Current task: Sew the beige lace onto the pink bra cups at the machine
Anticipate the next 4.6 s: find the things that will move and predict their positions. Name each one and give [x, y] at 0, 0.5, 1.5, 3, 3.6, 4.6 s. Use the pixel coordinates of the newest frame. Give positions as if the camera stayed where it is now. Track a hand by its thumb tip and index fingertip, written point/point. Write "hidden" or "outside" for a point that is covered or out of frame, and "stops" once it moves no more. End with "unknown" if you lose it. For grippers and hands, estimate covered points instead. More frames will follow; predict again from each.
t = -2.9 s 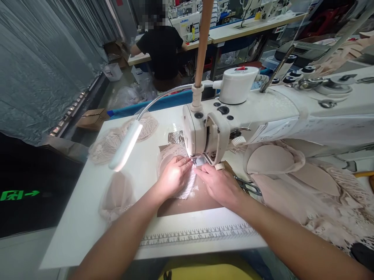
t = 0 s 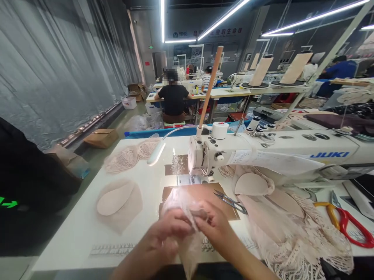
pink bra cup with beige lace: [184, 218] [197, 231] [188, 228] [188, 243] [184, 238] [164, 198]
left hand: [176, 245]/[189, 237] [180, 234]/[185, 225] [165, 207]/[170, 208] [188, 250]/[188, 238] [184, 221]/[188, 223] [151, 183]/[148, 191]
right hand: [194, 218]/[200, 222] [202, 221]/[206, 219] [204, 212]/[204, 222] [189, 237]/[188, 245] [187, 216]/[195, 228] [216, 201]/[213, 197]

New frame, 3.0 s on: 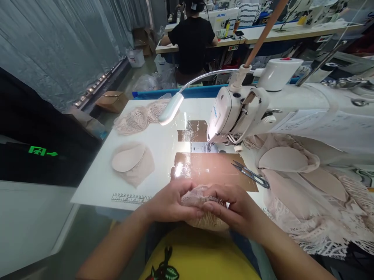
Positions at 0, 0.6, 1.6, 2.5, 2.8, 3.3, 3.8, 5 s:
pink bra cup with beige lace: [203, 208] [199, 204] [176, 166] [193, 155] [192, 153] [192, 152] [192, 150] [197, 182]
left hand: [203, 214]/[202, 202] [200, 189]/[203, 189] [163, 147]/[160, 155] [211, 159]/[211, 164] [210, 156]/[212, 156] [213, 165]/[211, 152] [208, 154]/[211, 152] [204, 156]/[206, 151]
right hand: [205, 203]/[203, 210] [204, 184]/[212, 196] [243, 173]/[237, 168] [218, 165]/[212, 165] [222, 162]/[210, 156] [221, 159]/[211, 156] [221, 160]/[210, 156] [214, 169]/[212, 170]

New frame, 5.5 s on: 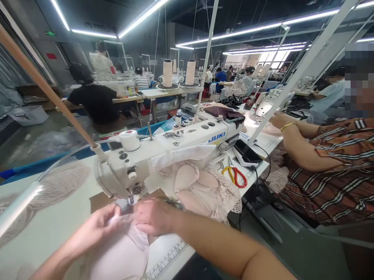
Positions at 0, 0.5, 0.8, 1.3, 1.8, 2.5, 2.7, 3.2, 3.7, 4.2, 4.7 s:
pink bra cup with beige lace: [120, 253] [120, 252] [127, 257] [125, 257] [120, 254] [119, 253] [123, 256] [119, 251] [108, 238] [103, 245] [105, 241]
left hand: [124, 220]/[116, 224] [99, 219]/[92, 222] [123, 236]/[129, 227] [129, 229]/[132, 216] [123, 213]/[125, 210] [120, 217]/[126, 213] [129, 223]/[134, 212] [127, 220]/[134, 206] [123, 235]/[127, 231] [116, 238]/[118, 241] [127, 244]/[137, 233]
right hand: [137, 227]/[137, 226] [138, 225]/[142, 226] [138, 226]/[144, 228] [139, 217]/[145, 221] [139, 216]/[141, 218] [138, 215]/[140, 218] [139, 215]/[144, 220] [138, 215]/[140, 216] [143, 209]/[143, 215] [142, 225]/[138, 229] [148, 234]/[141, 240]

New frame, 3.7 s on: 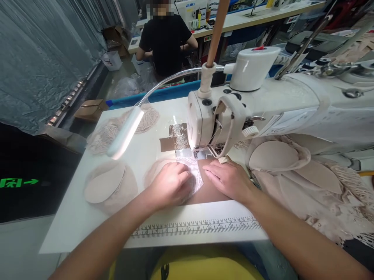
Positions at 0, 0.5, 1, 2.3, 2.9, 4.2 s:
pink bra cup with beige lace: [175, 177] [172, 181] [172, 178] [173, 179] [174, 172] [171, 162]
left hand: [188, 182]/[190, 180] [184, 182]/[185, 185] [191, 190]/[199, 186] [186, 181]/[195, 173] [183, 175]/[197, 162] [190, 174]/[196, 170]
right hand: [209, 169]/[206, 173] [207, 183]/[201, 183] [212, 193]/[202, 193] [213, 185]/[205, 187] [210, 177]/[206, 181] [209, 175]/[197, 173]

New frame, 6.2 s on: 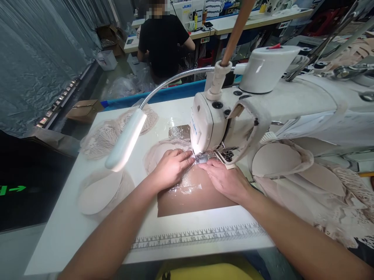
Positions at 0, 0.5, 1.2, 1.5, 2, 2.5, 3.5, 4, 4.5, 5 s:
pink bra cup with beige lace: [168, 159] [181, 190] [182, 190] [182, 186] [181, 184] [179, 175] [175, 166] stops
left hand: [186, 167]/[195, 159] [194, 184]/[192, 181] [197, 181]/[200, 171] [195, 181]/[201, 174] [196, 181]/[200, 171] [192, 176]/[199, 167] [190, 170]/[194, 161] [191, 180]/[199, 171] [194, 183]/[200, 170] [192, 173]/[197, 166]
right hand: [211, 169]/[198, 165] [213, 170]/[202, 169] [211, 172]/[200, 170] [211, 173]/[200, 172] [209, 172]/[200, 172] [208, 171]/[199, 169] [209, 170]/[197, 165] [209, 173]/[198, 170] [212, 171]/[199, 167] [210, 174]/[199, 174]

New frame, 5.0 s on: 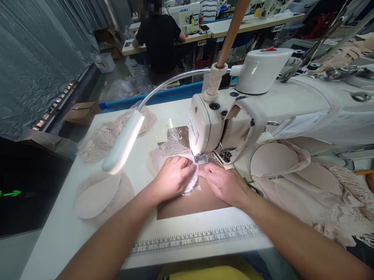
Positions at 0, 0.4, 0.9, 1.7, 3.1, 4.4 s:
pink bra cup with beige lace: [174, 167] [173, 167] [173, 167] [173, 168] [170, 164] [167, 159]
left hand: [191, 174]/[196, 167] [188, 176]/[197, 166] [189, 175]/[197, 165] [189, 179]/[197, 172] [189, 182]/[192, 179] [187, 169]/[191, 160]

